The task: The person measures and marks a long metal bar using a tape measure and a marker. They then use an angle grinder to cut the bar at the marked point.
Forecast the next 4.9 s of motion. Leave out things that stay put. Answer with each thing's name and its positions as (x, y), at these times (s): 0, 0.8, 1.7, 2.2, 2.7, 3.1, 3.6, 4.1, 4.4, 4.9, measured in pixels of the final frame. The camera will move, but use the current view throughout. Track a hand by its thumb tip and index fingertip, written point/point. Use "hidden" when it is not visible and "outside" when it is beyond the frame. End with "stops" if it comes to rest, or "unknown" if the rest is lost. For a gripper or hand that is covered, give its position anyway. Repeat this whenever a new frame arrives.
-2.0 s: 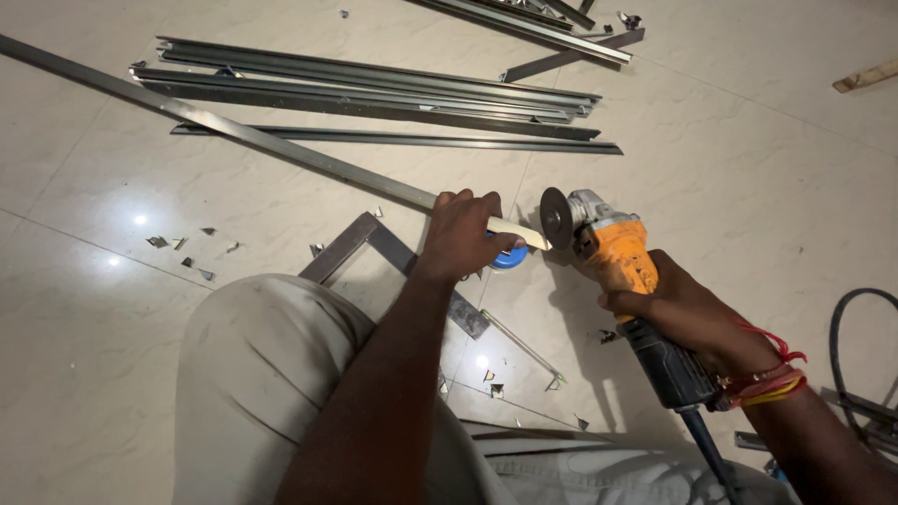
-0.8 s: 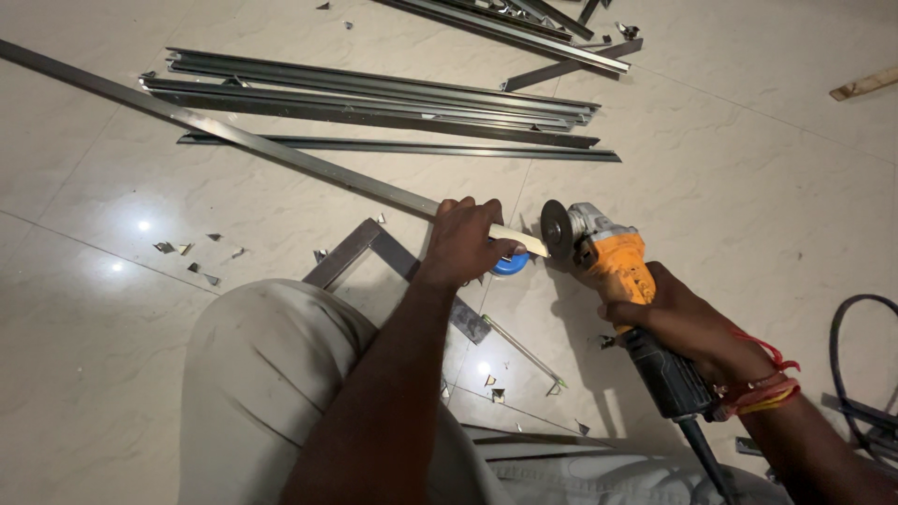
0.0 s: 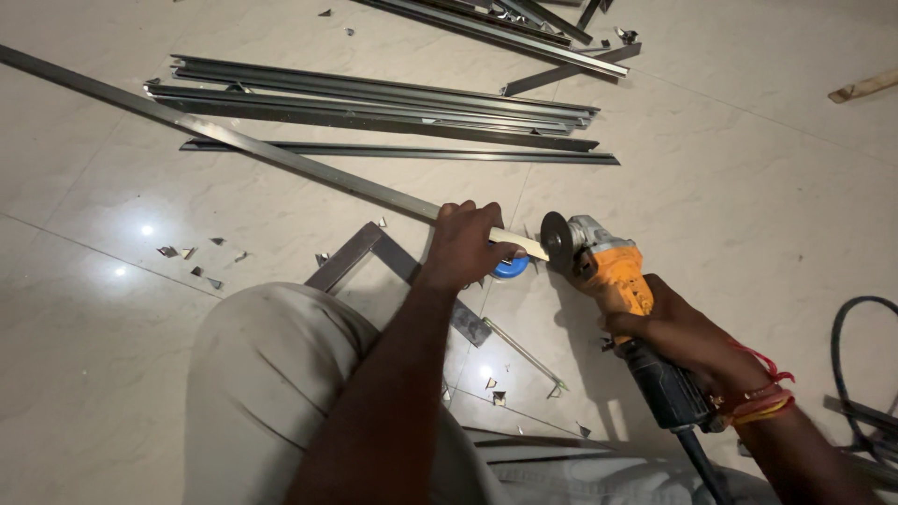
long grey metal bar: (275, 156) (277, 158) (288, 171) (289, 164) (306, 151) (301, 147) (296, 146) (287, 151) stops
orange and black angle grinder: (629, 300) (650, 316) (654, 317) (651, 318) (659, 313) (661, 310) (624, 323) (608, 329) stops
left hand: (525, 254)/(497, 234) (511, 251)/(491, 236) (489, 212)/(463, 193) (419, 187)/(374, 200) (509, 223)/(461, 218) (489, 230)/(451, 200) (488, 235)/(440, 206) (483, 243)/(441, 213) stops
right hand: (602, 320)/(616, 300) (633, 325)/(632, 308) (632, 324)/(629, 312) (632, 325)/(629, 309) (648, 318)/(631, 310) (659, 317)/(624, 310) (622, 336)/(597, 316) (604, 341)/(582, 322) stops

